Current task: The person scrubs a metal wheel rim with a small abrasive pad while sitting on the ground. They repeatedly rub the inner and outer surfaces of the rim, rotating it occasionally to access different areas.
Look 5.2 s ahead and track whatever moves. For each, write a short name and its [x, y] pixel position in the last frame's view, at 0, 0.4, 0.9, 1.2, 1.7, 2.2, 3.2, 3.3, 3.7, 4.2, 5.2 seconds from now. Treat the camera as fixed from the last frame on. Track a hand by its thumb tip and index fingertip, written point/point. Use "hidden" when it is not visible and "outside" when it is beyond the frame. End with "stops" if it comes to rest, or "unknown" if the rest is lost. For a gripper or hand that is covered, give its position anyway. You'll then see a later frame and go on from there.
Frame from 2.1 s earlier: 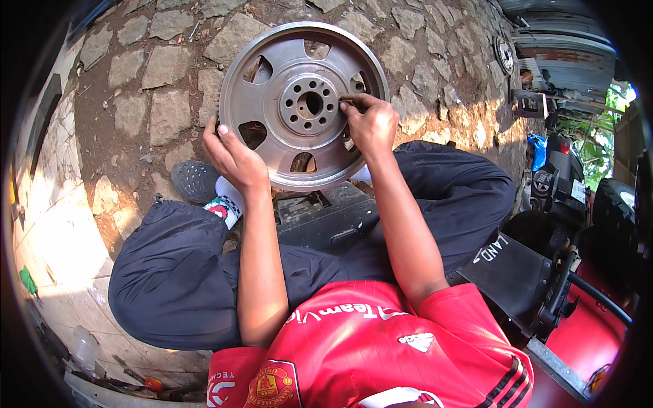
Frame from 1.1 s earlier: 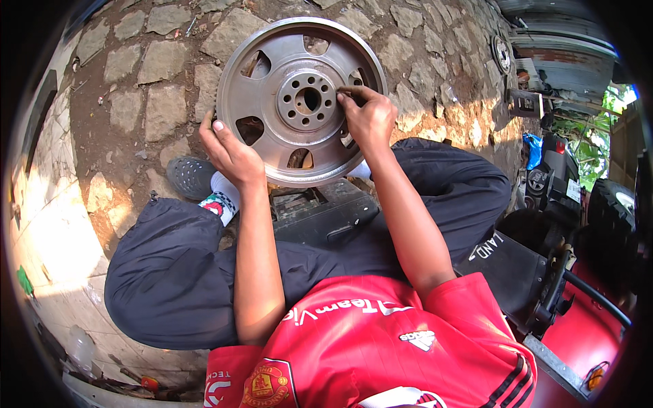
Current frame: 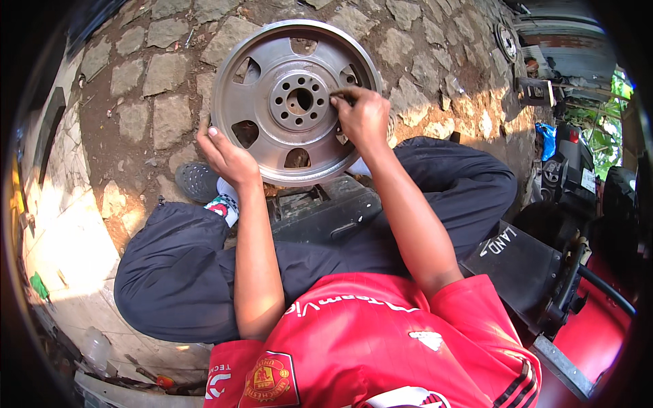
small dark abrasive pad: [335, 97] [328, 78] [330, 98] [328, 82] [332, 97] [333, 101] [368, 60] [369, 60] [380, 68] [331, 107] [334, 107]
left hand: [206, 129]/[207, 118] [206, 127]/[204, 117] [202, 128]/[202, 117] [200, 129]/[201, 118] [203, 127]/[203, 116] [212, 117]/[213, 116] [245, 165]/[240, 168] [245, 165]/[239, 168] [218, 148]/[191, 152] [225, 51]/[205, 56] [223, 47]/[217, 59]
right hand: [330, 94]/[333, 86] [327, 83]/[330, 77] [329, 95]/[330, 89] [326, 85]/[327, 79] [330, 97]/[334, 90] [331, 103]/[337, 99] [365, 62]/[368, 59] [364, 61]/[367, 57] [370, 71]/[376, 65] [331, 108]/[334, 101] [332, 106]/[336, 102]

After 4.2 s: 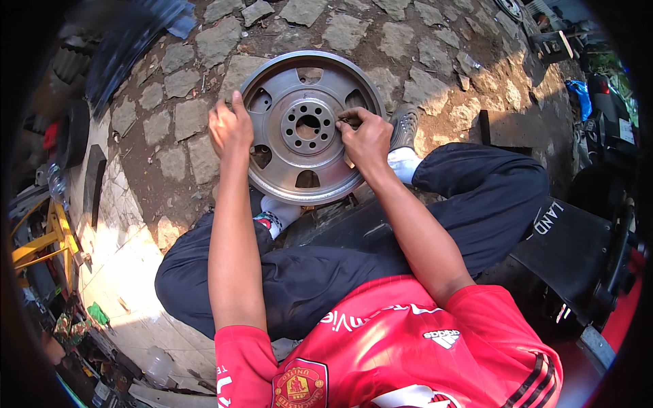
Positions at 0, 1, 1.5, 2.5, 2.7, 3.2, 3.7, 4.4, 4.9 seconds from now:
small dark abrasive pad: [342, 120] [345, 120] [338, 111] [335, 112] [331, 107] [334, 116] [335, 114] [339, 121] [347, 121]
left hand: [234, 93]/[221, 100] [230, 91]/[232, 101] [225, 96]/[227, 106] [225, 94]/[228, 103] [223, 93]/[224, 105] [225, 91]/[226, 105] [226, 94]/[229, 107] [227, 91]/[230, 104] [248, 85]/[230, 99]
right hand: [342, 122]/[343, 115] [342, 119]/[346, 115] [338, 114]/[342, 107] [336, 112]/[336, 106] [333, 109]/[333, 103] [336, 117]/[335, 111] [336, 115]/[335, 110] [340, 120]/[339, 113] [344, 124]/[351, 117]

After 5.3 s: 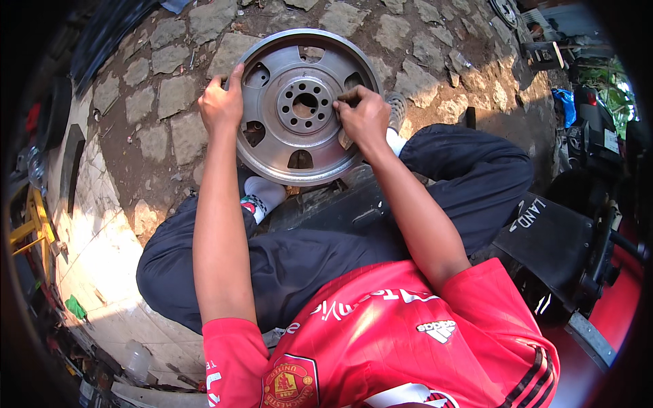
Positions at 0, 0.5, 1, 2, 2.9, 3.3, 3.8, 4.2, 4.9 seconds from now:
small dark abrasive pad: [339, 101] [336, 91] [337, 108] [337, 107] [336, 115] [338, 107] [338, 97] [336, 106] [336, 108]
right hand: [337, 101]/[342, 97] [337, 94]/[344, 92] [334, 106]/[341, 102] [337, 108]/[342, 105] [335, 117]/[341, 114] [337, 106]/[343, 105] [337, 100]/[343, 96] [336, 108]/[342, 105] [335, 110]/[340, 104]

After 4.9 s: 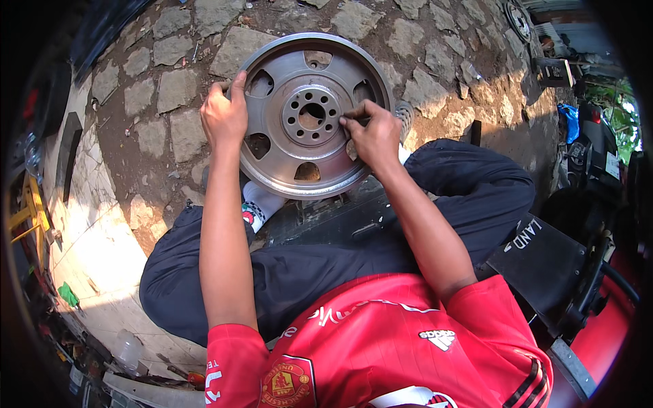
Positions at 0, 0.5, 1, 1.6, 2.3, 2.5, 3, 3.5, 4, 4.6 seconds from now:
round metal flywheel (wheel rim): [311, 115] [311, 114] [311, 114] [312, 113] [308, 110] [308, 111] [296, 112] [302, 116] [305, 121] [306, 122]
small dark abrasive pad: [344, 117] [340, 94] [340, 97] [344, 105] [336, 73] [399, 116] [392, 90] [386, 66] [381, 58] hidden
left hand: [243, 68]/[223, 87] [244, 66]/[226, 85] [241, 70]/[224, 90] [245, 67]/[226, 87] [242, 66]/[224, 81] [240, 66]/[219, 82] [219, 86]/[206, 103] [214, 130]/[216, 137] [222, 148]/[226, 149] [250, 86]/[232, 82]
right hand: [342, 119]/[348, 113] [343, 98]/[349, 93] [338, 104]/[346, 97] [343, 104]/[348, 96] [334, 77]/[338, 70] [394, 115]/[397, 115] [386, 103]/[387, 104] [387, 61]/[391, 63] [380, 56]/[383, 57] [393, 112]/[389, 111]

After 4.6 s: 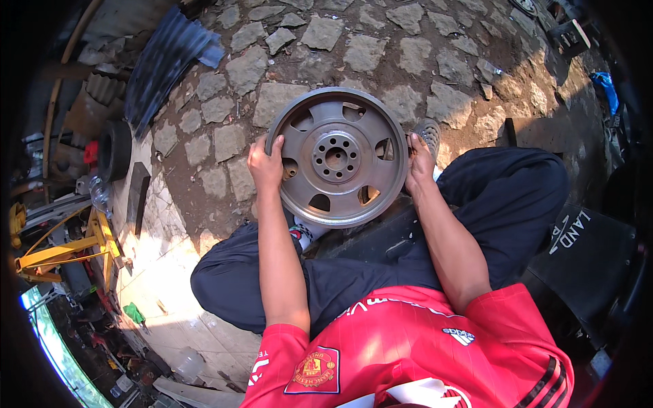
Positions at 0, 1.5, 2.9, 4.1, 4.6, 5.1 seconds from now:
round metal flywheel (wheel rim): [336, 157] [323, 137] stops
small dark abrasive pad: hidden [360, 115] [358, 134] [363, 136] [360, 140] [357, 133]
left hand: [281, 136]/[269, 133] [267, 166]/[261, 177] [265, 146]/[256, 150] stops
right hand: [414, 133]/[411, 132] [357, 116]/[364, 109] [358, 133]/[360, 127] [359, 138]/[365, 132] [359, 142]/[364, 136] [357, 131]/[359, 124]

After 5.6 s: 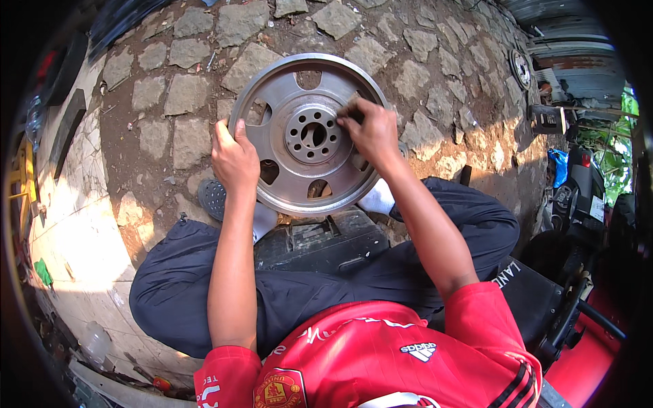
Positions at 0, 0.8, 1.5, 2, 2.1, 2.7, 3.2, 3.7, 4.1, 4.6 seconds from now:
small dark abrasive pad: [342, 115] [332, 108] [345, 121] [325, 161] [315, 163] [296, 150] [307, 160] [296, 148] [295, 144] [309, 161]
left hand: [239, 120]/[226, 121] [245, 120]/[231, 120] [247, 117]/[233, 117] [252, 112]/[237, 110] [253, 111]/[239, 110] stops
right hand: [339, 119]/[341, 112] [337, 115]/[335, 107] [347, 123]/[345, 116] [326, 166]/[328, 157] [315, 166]/[318, 157] [300, 152]/[300, 146] [306, 159]/[310, 151] [300, 151]/[305, 146] [299, 148]/[304, 142] [307, 160]/[311, 155]

